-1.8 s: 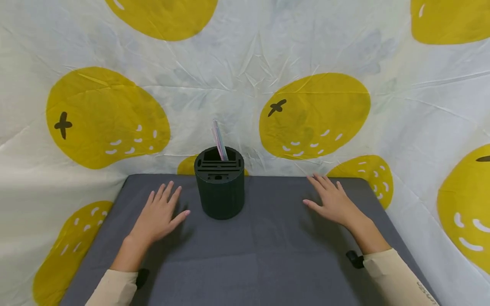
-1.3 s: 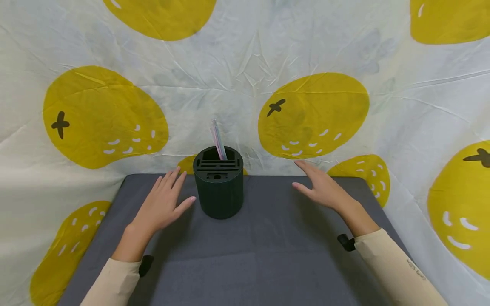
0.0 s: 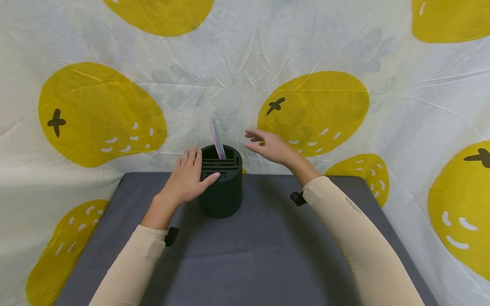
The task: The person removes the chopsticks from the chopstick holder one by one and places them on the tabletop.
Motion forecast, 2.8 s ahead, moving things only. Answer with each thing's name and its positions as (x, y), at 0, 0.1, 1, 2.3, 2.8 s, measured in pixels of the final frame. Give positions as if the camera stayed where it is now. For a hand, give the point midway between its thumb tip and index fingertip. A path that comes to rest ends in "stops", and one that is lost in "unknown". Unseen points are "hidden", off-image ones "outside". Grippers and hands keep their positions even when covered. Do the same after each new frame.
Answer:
pale green chopstick: hidden hidden (219, 139) (226, 133) (239, 117)
right hand: (250, 138) (245, 137) (224, 138) (229, 126) (246, 106)

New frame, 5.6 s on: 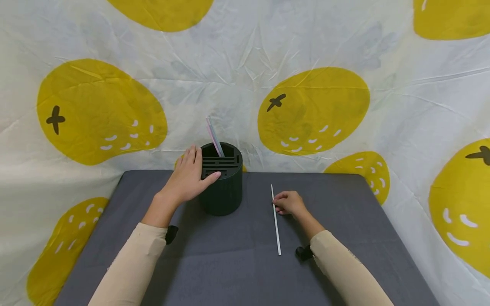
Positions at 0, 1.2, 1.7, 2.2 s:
right hand: (278, 202) (277, 203) (279, 191) (268, 164)

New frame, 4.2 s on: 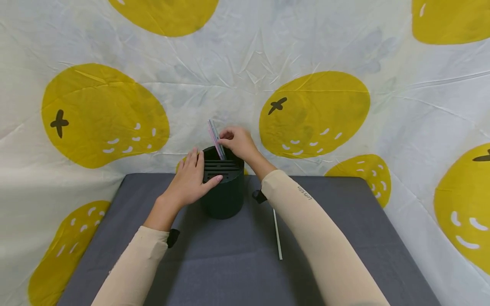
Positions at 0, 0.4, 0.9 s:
pale green chopstick: (220, 140) (222, 138) (230, 127)
right hand: (222, 140) (223, 135) (232, 119)

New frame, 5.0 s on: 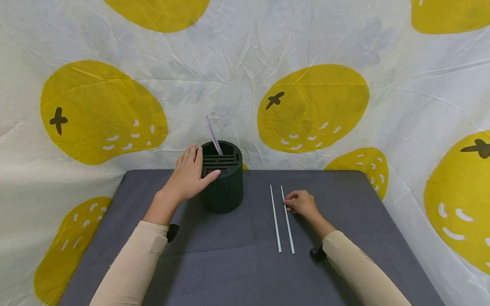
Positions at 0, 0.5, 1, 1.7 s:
right hand: (289, 203) (290, 200) (289, 178) (260, 142)

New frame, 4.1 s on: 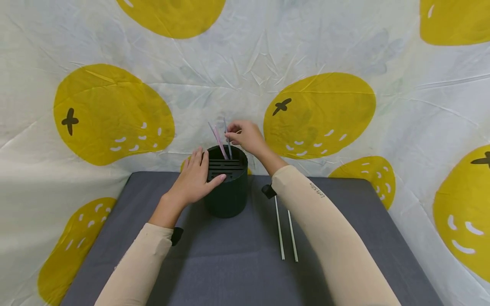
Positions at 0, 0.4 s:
right hand: (230, 135) (238, 122)

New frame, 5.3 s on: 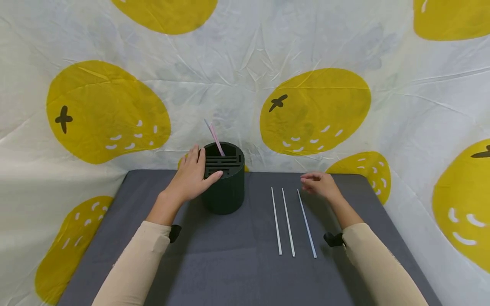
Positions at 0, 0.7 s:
right hand: (307, 179) (266, 144)

